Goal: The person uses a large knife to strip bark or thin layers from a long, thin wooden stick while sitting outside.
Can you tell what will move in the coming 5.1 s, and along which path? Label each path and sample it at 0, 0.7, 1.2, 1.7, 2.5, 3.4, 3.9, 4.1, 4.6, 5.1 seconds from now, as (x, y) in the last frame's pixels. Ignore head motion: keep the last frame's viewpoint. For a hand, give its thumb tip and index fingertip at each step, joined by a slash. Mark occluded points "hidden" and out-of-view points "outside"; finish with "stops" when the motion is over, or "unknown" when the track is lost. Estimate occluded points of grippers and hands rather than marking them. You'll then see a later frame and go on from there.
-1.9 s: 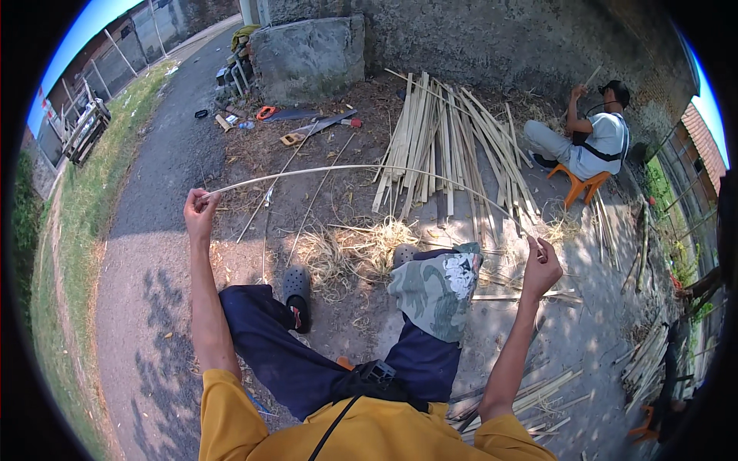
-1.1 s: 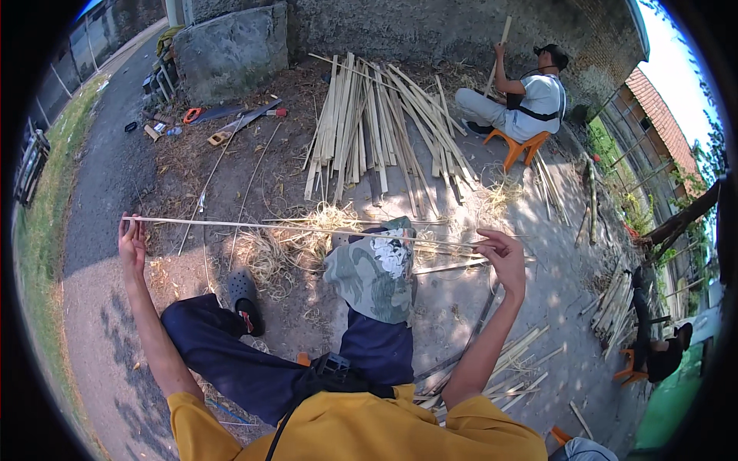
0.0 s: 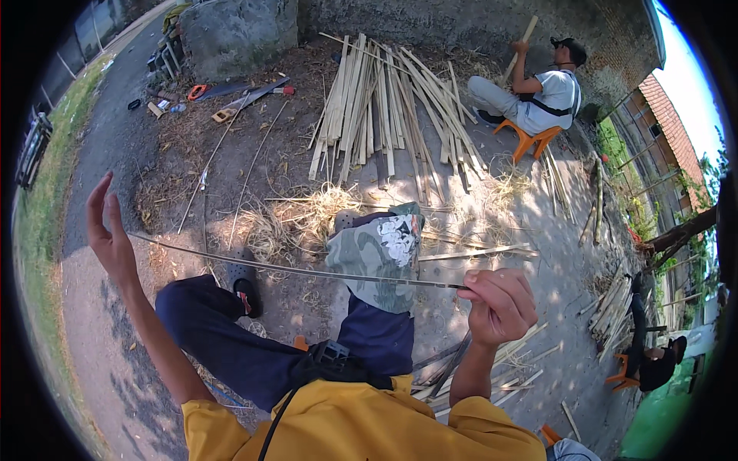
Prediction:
long thin bamboo stick: (294, 270) (231, 329) (238, 333) (239, 337) (244, 342) (248, 339) (282, 263) (272, 272) (278, 283) (266, 211)
left hand: (110, 192)/(106, 173) (247, 322)/(254, 309) (256, 331)/(263, 316) (258, 335)/(263, 319) (270, 337)/(270, 327) (280, 330)/(278, 323) (178, 302)/(131, 247) (150, 305)/(121, 273) (135, 310)/(125, 302) (136, 303)/(117, 298)
right hand: (454, 282)/(470, 274) (364, 292)/(379, 269) (368, 302)/(388, 285) (364, 302)/(386, 288) (365, 309)/(370, 280) (365, 295)/(369, 274) (456, 238)/(465, 232) (493, 227)/(497, 226) (485, 229)/(486, 225) (491, 210)/(494, 199)

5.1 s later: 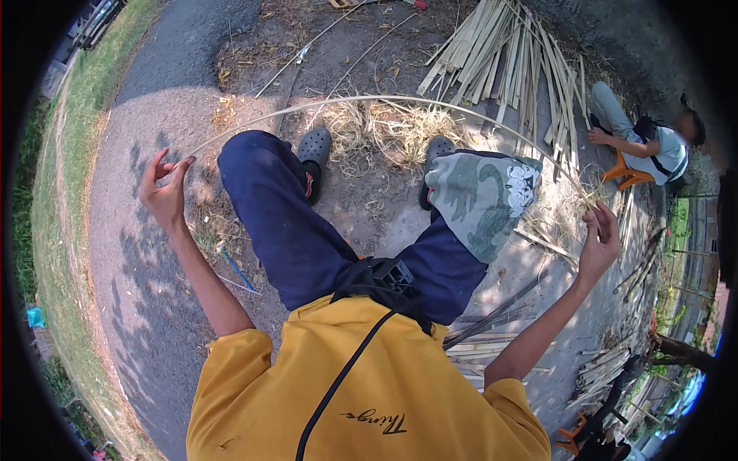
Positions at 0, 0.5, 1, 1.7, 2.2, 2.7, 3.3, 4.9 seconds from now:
long thin bamboo stick: (398, 98) (412, 84) (411, 106) (402, 75) (489, 13) (442, 26) (440, 64) (474, 171)
large dark machete: hidden hidden hidden hidden (484, 255) (484, 255) (467, 243) (417, 124)
left hand: (185, 157)/(164, 147) (186, 151)/(164, 141) (178, 138)/(154, 127) (179, 82)/(136, 91) (519, 65)/(520, 42) (457, 53)/(475, 40) (425, 107)/(437, 113) (418, 216)/(410, 214)
right hand: (590, 209)/(596, 201) (587, 207)/(594, 198) (592, 214)/(595, 210) (590, 173)/(591, 174) (479, 175)/(447, 189) (488, 228)/(497, 231) (431, 268)/(441, 275) (425, 213)/(447, 209)

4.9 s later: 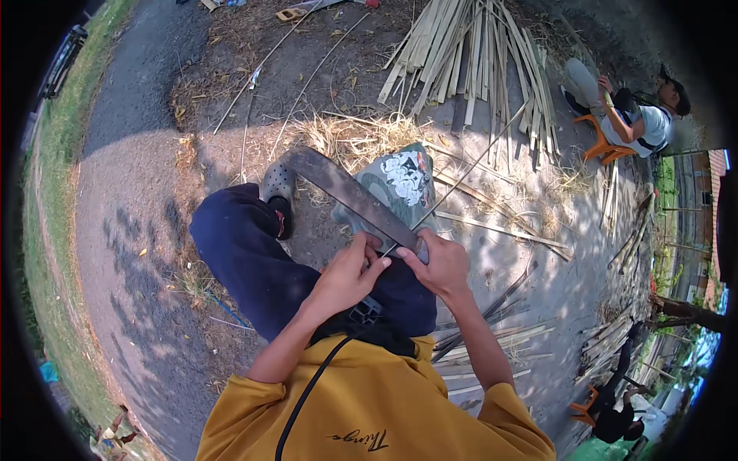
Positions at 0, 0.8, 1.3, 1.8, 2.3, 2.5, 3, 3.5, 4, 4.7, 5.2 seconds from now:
long thin bamboo stick: (444, 198) (457, 177) (453, 187) (451, 173) (454, 173) (441, 186) (443, 196) (472, 159) (453, 178) (407, 229) (473, 165)
large dark machete: (357, 201) (361, 204) (352, 199) (338, 211) (355, 210) (361, 206) (372, 213) (373, 209) (369, 208) (369, 213) (374, 222)
left hand: (388, 256)/(380, 252) (391, 243)/(389, 259) (358, 270)/(353, 287) (387, 240)/(388, 256) (366, 263)/(360, 281) (344, 283)/(337, 301) (332, 290)/(325, 305) (391, 237)/(387, 254) (358, 267)/(354, 288) (281, 322)/(277, 337) (391, 238)/(391, 241)
right hand: (397, 248)/(420, 238) (396, 250)/(415, 240) (401, 243)/(419, 236) (394, 248)/(414, 238) (391, 247)/(414, 238) (394, 242)/(415, 235) (402, 246)/(420, 239) (393, 243)/(412, 237) (395, 238)/(415, 235) (406, 236)/(420, 231) (395, 244)/(417, 238)

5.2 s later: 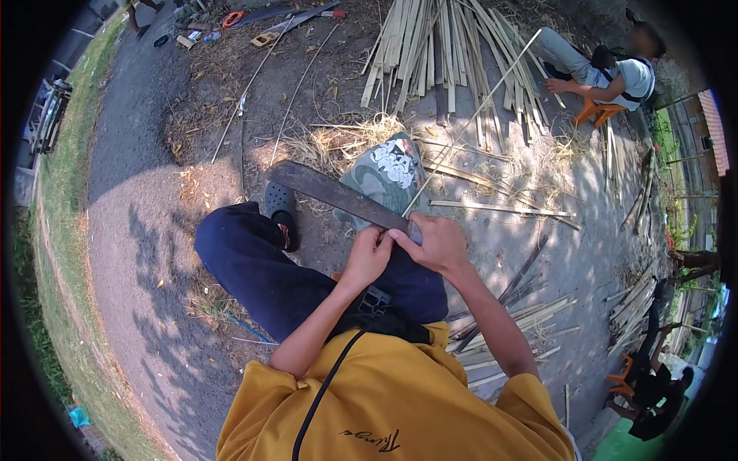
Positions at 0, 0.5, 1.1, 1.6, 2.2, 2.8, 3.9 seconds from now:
long thin bamboo stick: (455, 144) (453, 145) (400, 226) (395, 225) (417, 205) (405, 209) (376, 241)
large dark machete: (346, 198) (347, 191) (364, 179) (358, 183) (355, 183) (344, 189) (331, 197)
left hand: (389, 228)/(391, 232) (383, 235)/(379, 251) (290, 330)/(288, 342) (351, 268)/(344, 262) (398, 223)/(399, 232) (383, 233)/(388, 241) (329, 308)/(334, 315)
right hand: (391, 232)/(414, 225) (391, 227)/(417, 224) (407, 218)/(428, 219) (401, 222)/(426, 222) (400, 224)/(424, 226) (388, 227)/(416, 226) (382, 231)/(409, 227)

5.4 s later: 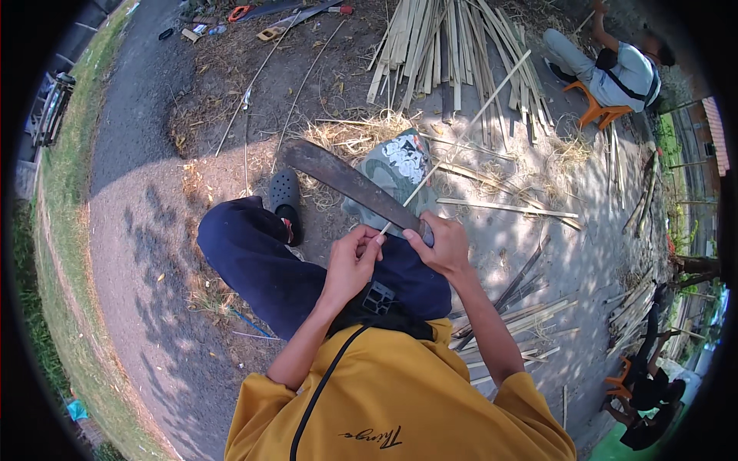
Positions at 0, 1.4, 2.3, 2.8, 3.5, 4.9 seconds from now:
long thin bamboo stick: (406, 204) (389, 224) (414, 196) (417, 200) (413, 204) (411, 205)
large dark machete: (355, 186) (364, 173) (364, 173) (361, 177) (359, 180) (360, 194)
left hand: (378, 239)/(380, 242) (341, 292)/(339, 289) (400, 221)/(407, 230) (402, 223)/(407, 233) (394, 236)/(398, 248) (390, 230)/(393, 244)

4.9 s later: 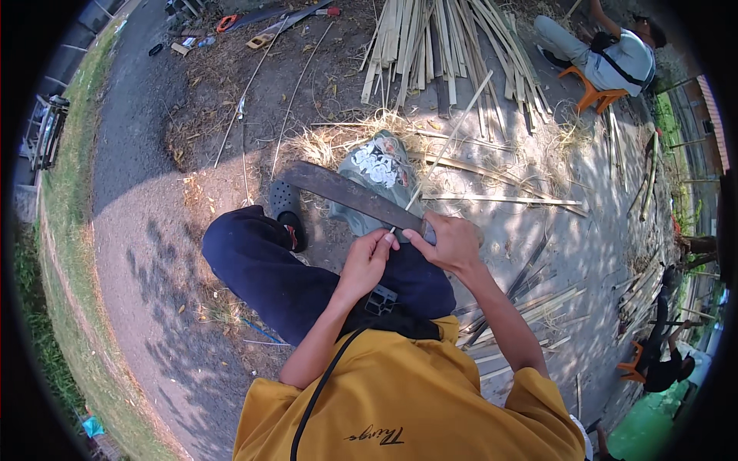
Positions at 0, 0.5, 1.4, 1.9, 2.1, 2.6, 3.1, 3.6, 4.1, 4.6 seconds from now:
long thin bamboo stick: (409, 205) (388, 173) (377, 199) (388, 195) (396, 187) (392, 195) (398, 193) (401, 199) (398, 194) (400, 199)
large dark machete: (357, 198) (331, 171) (338, 164) (363, 143) (348, 165) (342, 188) (349, 188) (383, 155) (343, 206) (348, 192)
left hand: (390, 232)/(394, 246) (369, 207)/(372, 221) (363, 231)/(366, 245) (366, 237)/(369, 252) (371, 236)/(374, 252) (372, 239)/(375, 257) (373, 240)/(377, 256) (374, 248)/(375, 262) (377, 236)/(381, 247) (381, 231)/(384, 234)
right hand: (404, 232)/(427, 222) (383, 206)/(406, 195) (385, 201)/(405, 183) (409, 189)/(433, 184) (403, 204)/(427, 197) (399, 218)/(420, 211) (407, 219)/(428, 210) (425, 204)/(444, 199) (400, 239)/(420, 227) (403, 226)/(424, 222)

